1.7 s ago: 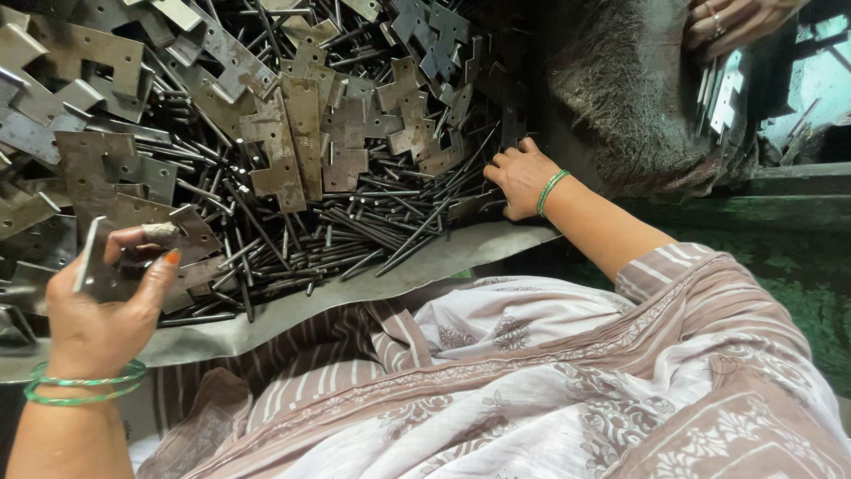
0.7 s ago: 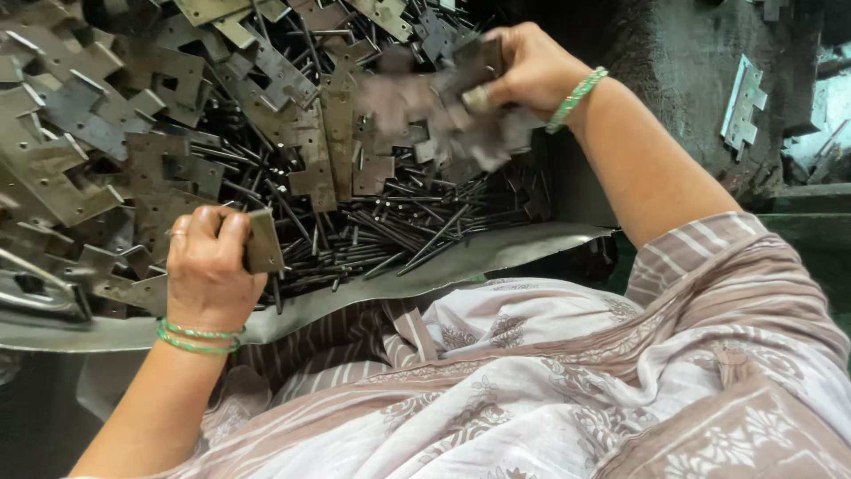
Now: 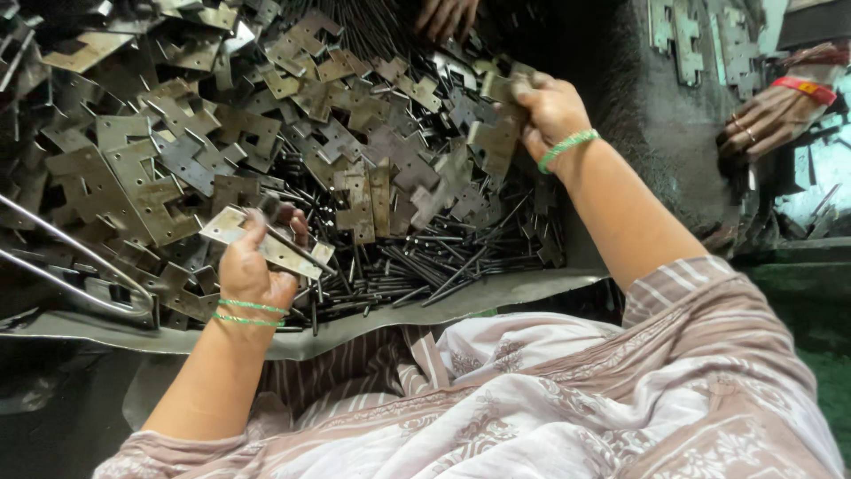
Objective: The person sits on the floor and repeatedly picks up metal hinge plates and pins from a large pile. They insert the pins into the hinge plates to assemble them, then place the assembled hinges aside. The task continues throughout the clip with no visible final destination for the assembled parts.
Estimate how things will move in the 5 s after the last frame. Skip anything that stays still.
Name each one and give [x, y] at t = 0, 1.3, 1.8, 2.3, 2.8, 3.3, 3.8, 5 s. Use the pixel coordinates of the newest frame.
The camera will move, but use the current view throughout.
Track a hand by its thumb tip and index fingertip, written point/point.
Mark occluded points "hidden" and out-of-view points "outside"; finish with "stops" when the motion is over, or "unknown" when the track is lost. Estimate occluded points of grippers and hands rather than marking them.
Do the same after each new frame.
notched steel hinge plate: [266, 243] [707, 85] [674, 128] [674, 128] [674, 128] [674, 128] [674, 128] hidden
notched steel hinge plate: [505, 88] [695, 87] [684, 130] [684, 130] [684, 130] [684, 130] [684, 130] hidden
notched steel hinge plate: hidden hidden hidden [188, 157] [316, 217] [336, 225] [551, 98] hidden
notched steel hinge plate: hidden hidden hidden [435, 169] [428, 175] [383, 174] [549, 131] hidden
left hand: [261, 210]/[276, 206] [289, 270]/[296, 217] [279, 234]/[308, 206] [221, 193]/[198, 139] [305, 208]/[309, 200] [315, 195]/[349, 178] [312, 248]/[290, 198] [298, 198]/[293, 172]
right hand: [511, 90]/[500, 89] [687, 116]/[704, 88] [463, 196]/[433, 170] [468, 200]/[446, 184] [466, 208]/[452, 179] [409, 176]/[394, 139] [561, 139]/[553, 106] [448, 201]/[429, 180]

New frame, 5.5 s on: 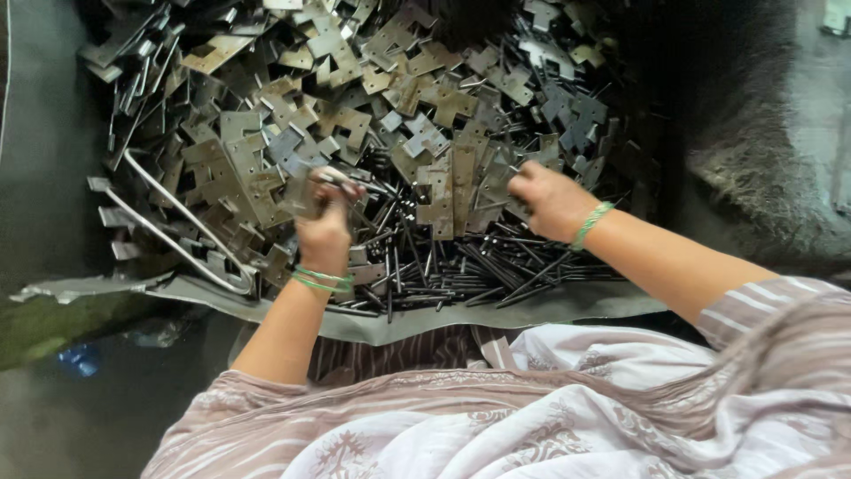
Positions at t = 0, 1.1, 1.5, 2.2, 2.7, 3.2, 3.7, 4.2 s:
notched steel hinge plate: [306, 190] [820, 121] [816, 134] [816, 134] hidden hidden hidden hidden
notched steel hinge plate: [499, 178] [704, 153] [831, 137] [831, 137] hidden hidden hidden hidden
notched steel hinge plate: hidden [341, 197] [341, 197] [291, 151] [375, 204] [348, 200] [471, 197] [846, 115]
notched steel hinge plate: hidden hidden hidden [464, 199] [587, 198] [558, 170] [488, 184] [849, 121]
left hand: [338, 183]/[337, 176] [371, 291]/[382, 259] [379, 246]/[375, 242] [333, 216]/[316, 161] [370, 221]/[371, 176] [368, 186]/[364, 173] [454, 226]/[446, 190] [347, 226]/[353, 171]
right hand: [533, 209]/[515, 184] [782, 149]/[823, 97] [639, 149]/[637, 118] [494, 202]/[463, 188] [590, 175]/[582, 163] [560, 169]/[557, 136] [515, 221]/[495, 167] [813, 161]/outside

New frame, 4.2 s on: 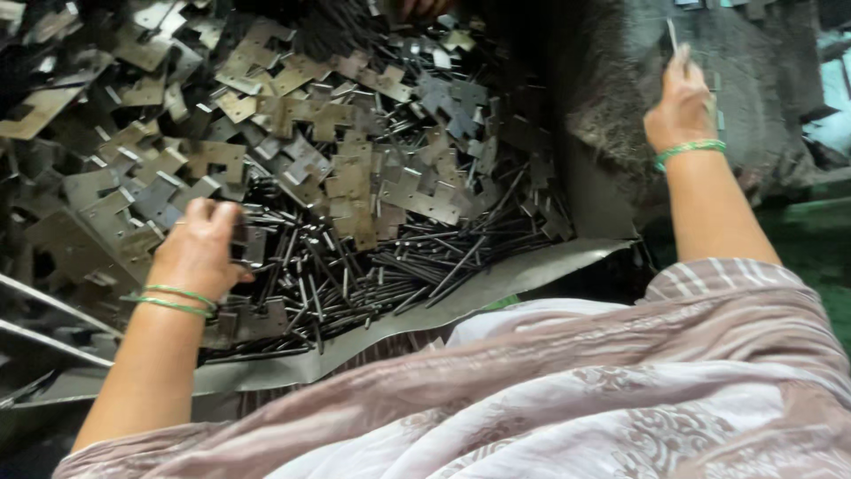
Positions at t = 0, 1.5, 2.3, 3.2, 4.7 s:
notched steel hinge plate: [674, 40] hidden hidden hidden [638, 34]
notched steel hinge plate: [677, 45] hidden hidden hidden [647, 41]
notched steel hinge plate: hidden [296, 293] [304, 279] [327, 226] [691, 62]
notched steel hinge plate: hidden [439, 226] [408, 203] [365, 170] [706, 63]
dark steel hinge pin: hidden hidden hidden [355, 232] [716, 109]
left hand: [247, 271]/[234, 212] [288, 301]/[296, 295] [301, 286]/[310, 282] [296, 212]/[304, 201] [239, 201]/[228, 183]
right hand: [660, 88]/[687, 23] [476, 201]/[459, 188] [463, 195]/[442, 176] [434, 185]/[415, 149] [396, 204]/[346, 203]

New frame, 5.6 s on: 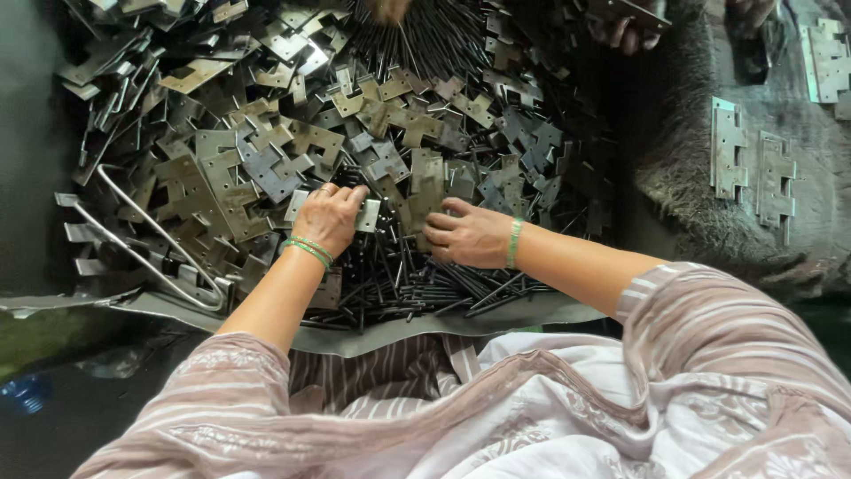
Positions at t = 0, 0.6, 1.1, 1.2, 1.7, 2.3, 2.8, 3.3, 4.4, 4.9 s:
notched steel hinge plate: [332, 210] [339, 229] [467, 242] [499, 205] [685, 145] [826, 183] [810, 193] [810, 193] hidden hidden
notched steel hinge plate: [428, 202] [491, 198] [469, 232] [504, 200] [703, 145] [830, 189] [819, 197] [819, 197] hidden hidden
notched steel hinge plate: hidden hidden hidden hidden [300, 210] [269, 234] [233, 187] [288, 233] [299, 262] [372, 258]
notched steel hinge plate: hidden hidden hidden hidden hidden hidden hidden [485, 209] [488, 224] [402, 248]
left hand: [350, 210]/[356, 202] [329, 196]/[350, 190] [412, 293]/[407, 241] [351, 289]/[362, 238] [270, 198]/[279, 168] [247, 224]/[242, 212] [217, 164]/[205, 167] [305, 235]/[301, 205] [322, 271]/[336, 234] [413, 257]/[415, 244]
right hand: [450, 244]/[429, 238] [483, 195]/[476, 153] [489, 243]/[461, 212] [521, 219]/[499, 190] [687, 183]/[712, 139] [825, 214]/[833, 194] [598, 150]/[605, 131] [500, 225]/[503, 194] [531, 239]/[506, 219] [433, 278]/[411, 235]

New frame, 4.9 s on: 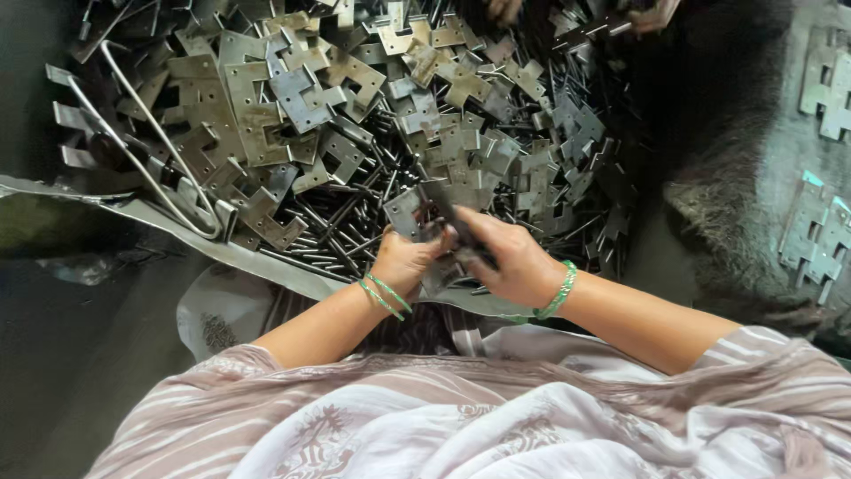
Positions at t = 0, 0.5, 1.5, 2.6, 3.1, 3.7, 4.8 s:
notched steel hinge plate: [416, 226] [625, 171] outside outside outside outside hidden
notched steel hinge plate: [459, 224] [644, 175] outside outside outside outside hidden
notched steel hinge plate: hidden [374, 196] [339, 182] [825, 122] outside stops
notched steel hinge plate: hidden hidden [582, 139] outside outside stops
notched steel hinge plate: hidden hidden hidden hidden [374, 73] [360, 123] [526, 175]
left hand: [451, 231]/[453, 218] [339, 193]/[353, 179] [339, 165]/[335, 145] [338, 155]/[333, 101] [323, 124]/[326, 100] [371, 161]/[365, 94] [503, 203]/[504, 164]
right hand: [469, 258]/[457, 209] [619, 209]/[629, 165] [559, 165]/[553, 138] [734, 186]/[773, 139] [670, 194]/[696, 161] [566, 190]/[572, 172] [563, 204]/[554, 162]

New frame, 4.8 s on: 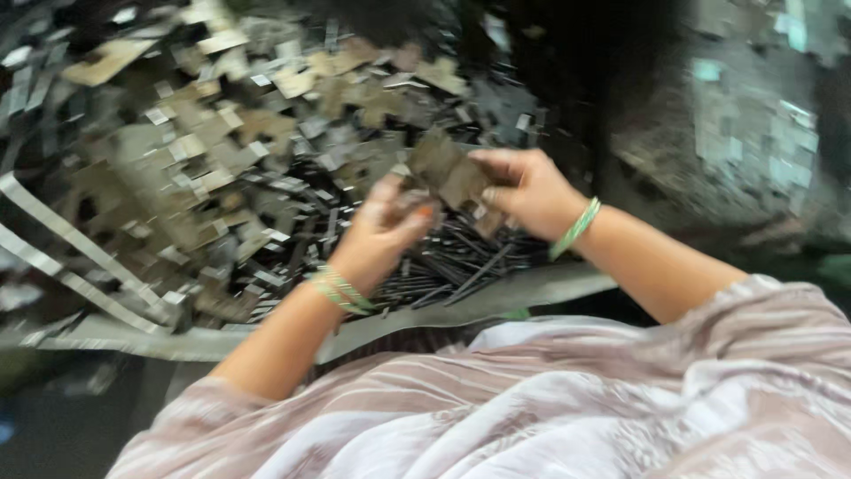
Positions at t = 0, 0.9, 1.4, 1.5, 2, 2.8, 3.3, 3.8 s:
notched steel hinge plate: [443, 180] [713, 123] [713, 123] [713, 123] [713, 123] hidden hidden hidden
notched steel hinge plate: [456, 170] [726, 125] [726, 125] [726, 125] [726, 125] hidden hidden hidden
notched steel hinge plate: hidden [299, 179] [359, 181] [361, 181] [370, 172] [399, 233] [599, 114] [718, 140]
notched steel hinge plate: hidden hidden [479, 169] [498, 163] [504, 148] [434, 198] [615, 112] [730, 143]
left hand: [424, 214]/[419, 176] [267, 175]/[285, 154] [356, 203]/[346, 187] [353, 204]/[348, 186] [357, 195]/[344, 173] [364, 189]/[408, 179] [290, 192]/[248, 153] [259, 182]/[263, 176]
right hand: [485, 198]/[465, 160] [487, 185]/[466, 131] [504, 180]/[500, 162] [527, 173]/[522, 155] [527, 167]/[517, 150] [457, 219]/[433, 212] [614, 151]/[622, 110] [595, 148]/[593, 122]

